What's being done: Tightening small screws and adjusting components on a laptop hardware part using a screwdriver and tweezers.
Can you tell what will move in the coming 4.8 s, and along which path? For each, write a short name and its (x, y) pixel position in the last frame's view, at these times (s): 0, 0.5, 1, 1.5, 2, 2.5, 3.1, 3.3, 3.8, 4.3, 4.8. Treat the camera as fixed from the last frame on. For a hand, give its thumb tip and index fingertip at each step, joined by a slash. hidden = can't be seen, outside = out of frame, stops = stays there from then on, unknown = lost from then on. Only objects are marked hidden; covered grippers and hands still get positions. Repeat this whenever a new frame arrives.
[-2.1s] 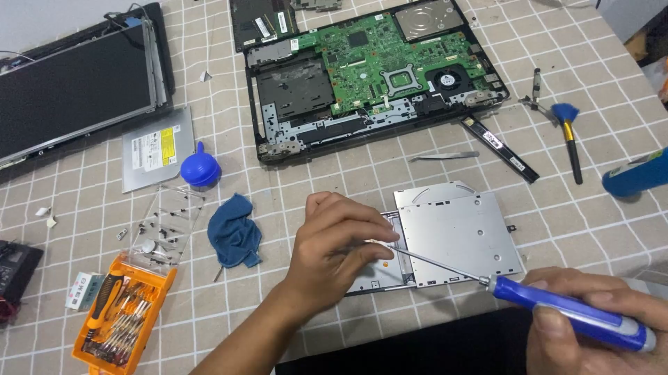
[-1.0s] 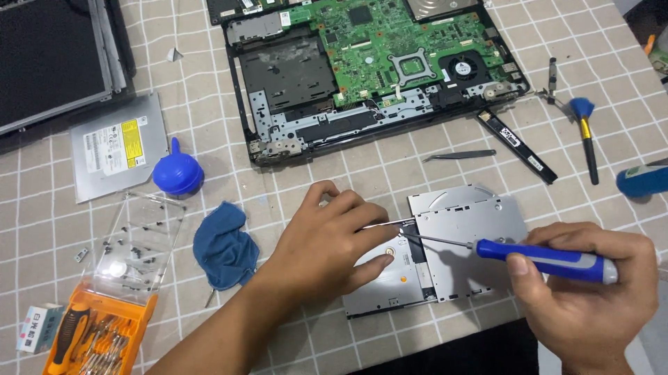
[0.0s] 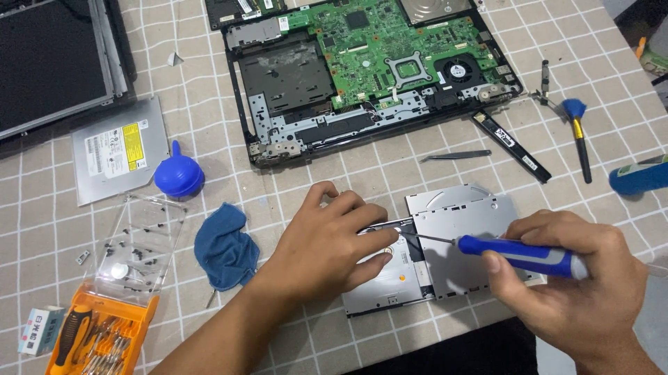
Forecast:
blue and grey screwdriver: (496, 249) (488, 247) (488, 247) (500, 250) (509, 253) (506, 256) (494, 272) (491, 258) (495, 259) (496, 238) (486, 235)
left hand: (388, 254)/(388, 240) (388, 253)/(389, 239) (385, 253)/(389, 229) (389, 243)/(392, 217) (397, 245)/(389, 230) (394, 236)/(390, 236) (400, 242)/(393, 242) (396, 240)/(392, 240) (397, 244)/(395, 242) (395, 253)/(392, 234) (395, 254)/(394, 234)
right hand: (481, 256)/(538, 231) (473, 257)/(519, 228) (473, 253)/(524, 230) (490, 256)/(553, 233) (509, 257)/(569, 238) (502, 259)/(568, 243) (496, 296)/(587, 273) (492, 268)/(584, 241) (499, 270)/(587, 235) (497, 249)/(578, 217) (486, 245)/(556, 213)

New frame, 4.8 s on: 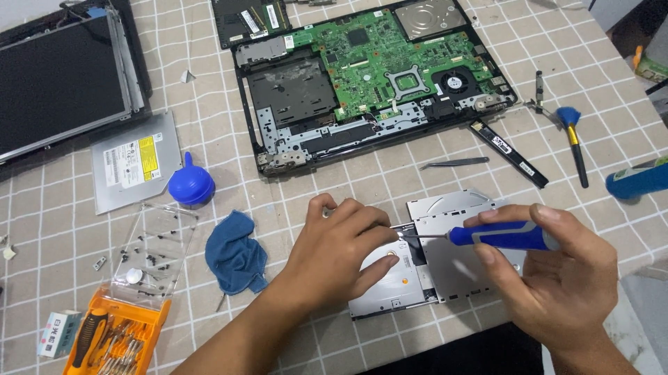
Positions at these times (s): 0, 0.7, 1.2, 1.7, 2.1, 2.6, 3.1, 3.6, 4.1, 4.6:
blue and grey screwdriver: (480, 236) (472, 239) (473, 241) (471, 241) (470, 241) (467, 240) (446, 237) (472, 235) (493, 248) (529, 258)
left hand: (396, 258)/(395, 239) (394, 256)/(394, 243) (395, 258)/(392, 237) (394, 257)/(394, 242) (395, 257)/(394, 242) (396, 257)/(394, 242) (395, 258)/(396, 235) (395, 256)/(394, 231) (395, 243)/(392, 241) (385, 240)/(385, 238)
right hand: (482, 247)/(543, 214) (472, 253)/(518, 213) (473, 254)/(519, 221) (467, 257)/(513, 220) (468, 252)/(514, 220) (464, 250)/(512, 219) (433, 251)/(482, 220) (463, 243)/(534, 207) (488, 250)/(599, 237) (548, 246)/(582, 238)

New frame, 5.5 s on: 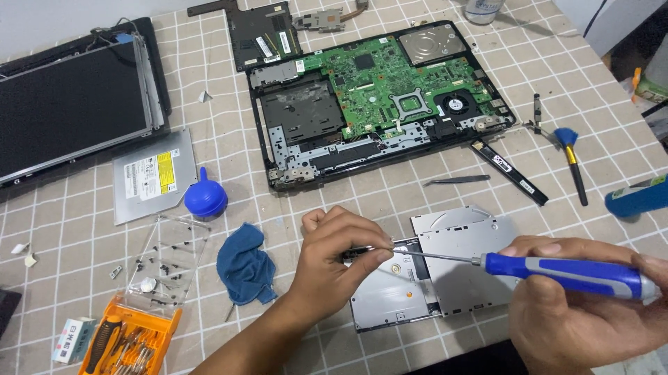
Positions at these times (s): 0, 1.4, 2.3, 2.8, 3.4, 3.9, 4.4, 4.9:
blue and grey screwdriver: (524, 268) (505, 241) (501, 241) (501, 244) (502, 248) (501, 256) (498, 256) (492, 254)
left hand: (393, 252)/(391, 250) (393, 261)/(397, 253) (395, 260)/(401, 255) stops
right hand: (535, 266)/(646, 261) (520, 228)/(586, 224) (509, 226)/(577, 220) (506, 229)/(578, 225) (506, 236)/(584, 233) (505, 247)/(580, 244) (500, 254)/(578, 248) (489, 255)/(570, 233)

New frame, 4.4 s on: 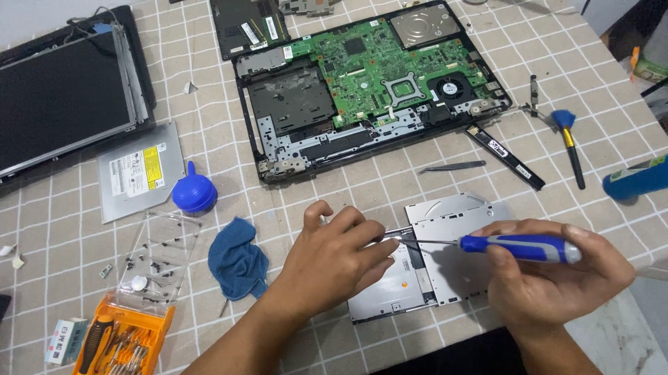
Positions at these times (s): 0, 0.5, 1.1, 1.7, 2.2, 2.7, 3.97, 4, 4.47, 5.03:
blue and grey screwdriver: (491, 245) (484, 242) (537, 241) (609, 279) outside outside (464, 162) (465, 160) (486, 181) (482, 174)
left hand: (388, 257)/(394, 246) (387, 256)/(394, 248) (390, 253)/(394, 245) (402, 246)/(398, 252) (412, 239)/(402, 247) (412, 242)/(408, 264) (389, 227)/(403, 225) (389, 227)/(402, 225) (369, 221)/(383, 219) (398, 241)/(384, 225)
right hand: (492, 242)/(571, 234) (481, 244)/(563, 220) (565, 224)/(624, 211) (635, 257)/outside outside outside (470, 144)/(485, 97) (471, 142)/(483, 96) (481, 167)/(483, 173) (485, 153)/(479, 168)

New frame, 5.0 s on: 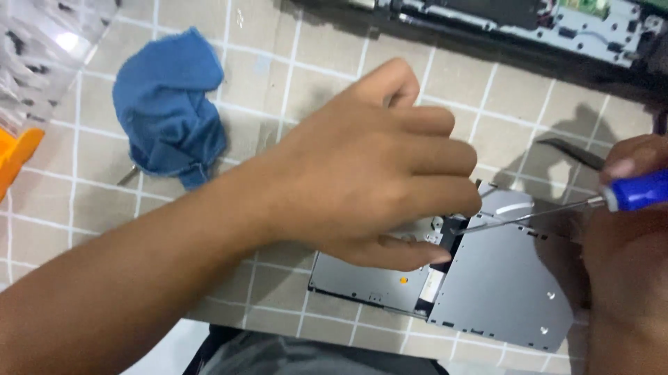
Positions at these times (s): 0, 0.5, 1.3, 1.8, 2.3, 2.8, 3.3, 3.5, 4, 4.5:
blue and grey screwdriver: (626, 196) (648, 198) outside outside outside (666, 273) (639, 270) (634, 270) (615, 302) (617, 305)
left hand: (460, 247)/(452, 202) (476, 230)/(441, 218) (485, 206)/(454, 202) (486, 202)/(452, 199) (476, 209)/(461, 190) (422, 222)/(448, 218) (423, 216)/(420, 226) (420, 220)/(416, 229) (423, 221)/(417, 226) (420, 219)/(410, 226)
right hand: outside/(620, 179) outside outside outside outside outside (658, 246)/outside (644, 257)/(665, 235) (630, 326)/(641, 256) (642, 348)/(647, 262)

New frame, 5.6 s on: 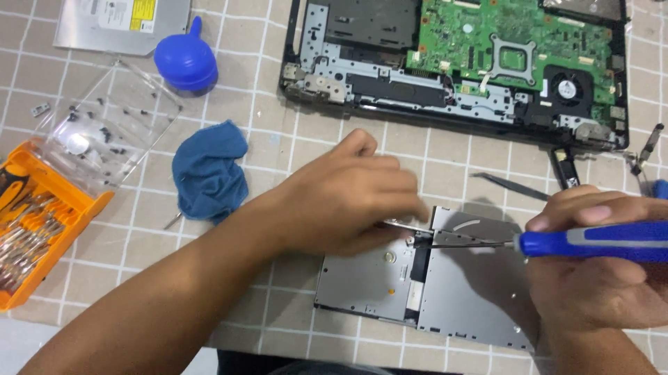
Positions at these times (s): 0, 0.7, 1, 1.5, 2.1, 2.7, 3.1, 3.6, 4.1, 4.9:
blue and grey screwdriver: (549, 244) (509, 312) (506, 315) (501, 312) (504, 322) (511, 322) (509, 330) (502, 333) (499, 339) (505, 344)
left hand: (406, 232)/(413, 218) (276, 145)/(284, 141) (342, 300)/(347, 292) (358, 323)/(356, 312) (355, 325)/(349, 329) (363, 330)/(374, 298) (366, 326)/(374, 301) (370, 323)/(372, 295) (365, 329)/(372, 300) (369, 320)/(367, 319)
right hand: (623, 278)/(607, 225) (567, 313)/(573, 295) (562, 310)/(571, 315) (552, 317)/(583, 317) (543, 315)/(600, 338) (576, 335)/(599, 329) (565, 345)/(625, 349) (550, 355)/(607, 336) (541, 358)/(615, 355) (532, 356)/(606, 338)

